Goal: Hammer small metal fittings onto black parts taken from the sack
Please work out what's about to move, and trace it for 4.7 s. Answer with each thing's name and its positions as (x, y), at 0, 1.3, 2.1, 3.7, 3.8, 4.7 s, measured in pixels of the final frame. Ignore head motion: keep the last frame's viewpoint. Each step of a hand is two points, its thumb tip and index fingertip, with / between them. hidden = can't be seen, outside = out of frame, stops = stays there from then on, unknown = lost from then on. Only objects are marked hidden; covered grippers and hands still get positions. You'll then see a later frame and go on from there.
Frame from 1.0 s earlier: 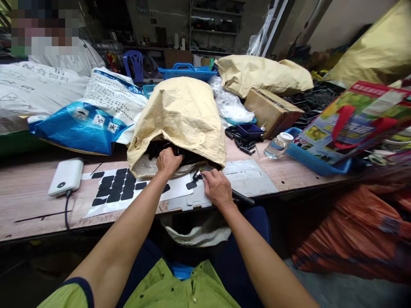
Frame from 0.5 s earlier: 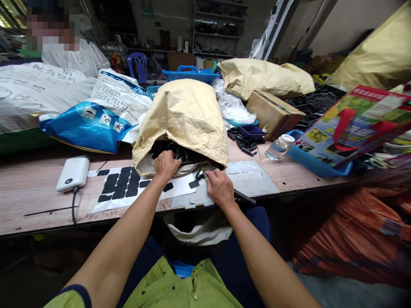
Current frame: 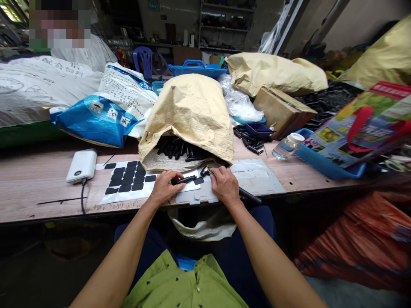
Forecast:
small hammer with black handle: (205, 171) (185, 177) (205, 171) stops
right hand: (212, 176)/(211, 171) (193, 181)/(188, 177) (212, 174)/(209, 169) stops

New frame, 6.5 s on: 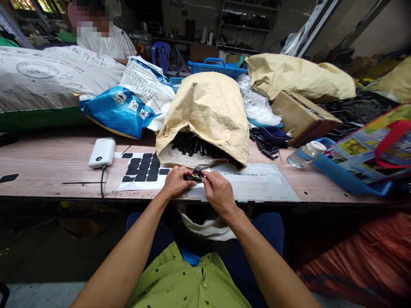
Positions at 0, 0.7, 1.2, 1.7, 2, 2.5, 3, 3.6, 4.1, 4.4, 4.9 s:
small hammer with black handle: (198, 172) (194, 176) (204, 172) (215, 168) stops
black plastic part: hidden hidden hidden hidden hidden hidden hidden hidden (198, 170) (198, 177) (199, 179)
left hand: (195, 182)/(195, 178) (195, 182)/(194, 179) (196, 183)/(196, 177) (193, 184)/(196, 178) (196, 182)/(197, 178) (197, 216)/(196, 218) (201, 213)/(201, 210) (195, 151)/(190, 153) (194, 173)/(191, 171) (198, 181)/(196, 176) (198, 182)/(195, 178)
right hand: (205, 178)/(200, 173) (202, 181)/(197, 175) (210, 178)/(205, 173) (223, 172)/(220, 167) stops

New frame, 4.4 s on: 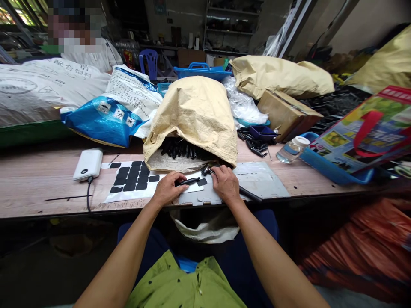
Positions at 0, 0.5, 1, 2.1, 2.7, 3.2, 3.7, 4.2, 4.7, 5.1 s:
small hammer with black handle: (206, 170) (206, 171) (194, 174) (203, 170) (206, 173) stops
black plastic part: (187, 181) (189, 183) (186, 183) (187, 183) (188, 184) (193, 217) hidden hidden hidden hidden
black plastic part: hidden hidden hidden hidden hidden hidden hidden hidden (175, 157) (189, 183)
left hand: (188, 185)/(186, 180) (188, 186)/(185, 182) (188, 186)/(186, 181) (186, 187)/(186, 181) (186, 186)/(186, 182) (193, 221)/(192, 222) unknown
right hand: (213, 174)/(212, 170) (215, 174)/(211, 169) (201, 180)/(196, 174) (210, 176)/(205, 170) (214, 176)/(211, 171) stops

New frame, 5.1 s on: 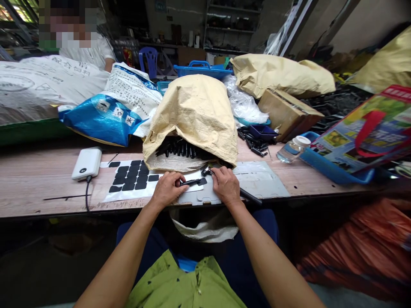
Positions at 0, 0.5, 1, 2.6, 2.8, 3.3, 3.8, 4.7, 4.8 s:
small hammer with black handle: (206, 171) (207, 170) (191, 177) (208, 171) stops
left hand: (187, 186)/(185, 183) (187, 186)/(185, 181) (187, 186)/(185, 180) (186, 185)/(186, 181) (187, 185)/(186, 182) (193, 219)/(191, 220) (192, 214)/(192, 212) (167, 152)/(164, 151) (171, 156)/(169, 153)
right hand: (214, 175)/(212, 170) (214, 174)/(211, 169) (198, 183)/(193, 177) (216, 175)/(213, 169) stops

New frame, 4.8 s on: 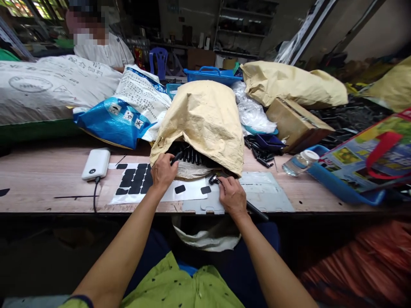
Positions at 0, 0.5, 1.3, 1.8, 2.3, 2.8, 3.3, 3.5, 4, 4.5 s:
small hammer with black handle: (214, 180) (213, 180) (195, 185) (198, 187) (215, 178) stops
black plastic part: (176, 157) (190, 192) (188, 191) (189, 191) (190, 191) (200, 228) hidden hidden hidden hidden
white woven sack with rolled rim: (207, 240) (207, 240) (207, 240) (207, 240) (207, 240) (207, 240) (214, 239) (216, 239) stops
left hand: (177, 162)/(174, 160) (193, 195)/(191, 189) (192, 193)/(193, 189) (192, 194)/(193, 189) (190, 194)/(192, 189) (197, 228)/(199, 227) unknown
right hand: (221, 184)/(218, 178) (221, 185)/(219, 178) (203, 193)/(197, 183) (207, 193)/(201, 186) (224, 184)/(220, 177) stops

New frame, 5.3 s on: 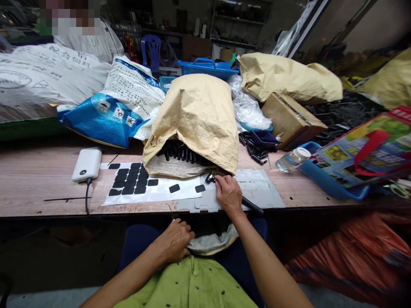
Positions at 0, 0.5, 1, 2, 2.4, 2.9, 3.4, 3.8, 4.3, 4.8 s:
small hammer with black handle: (210, 178) (210, 178) (211, 178) (199, 181) (188, 186) (198, 182) (211, 178) stops
black plastic part: hidden (181, 150) (180, 160) (188, 188) (181, 188) (187, 188) (188, 189) (189, 190) hidden hidden
left hand: (190, 254)/(191, 244) (183, 156)/(183, 157) (180, 167)/(177, 166) (189, 191)/(188, 186) (189, 190)/(188, 187) (189, 191)/(189, 186) (185, 191)/(186, 187) (189, 194)/(189, 191) (196, 228)/(198, 224) (194, 235)/(192, 229)
right hand: (218, 183)/(216, 176) (219, 182)/(216, 176) (219, 183)/(216, 176) (206, 190)/(201, 180) (196, 194)/(190, 184) (205, 191)/(200, 181) (221, 183)/(216, 176) stops

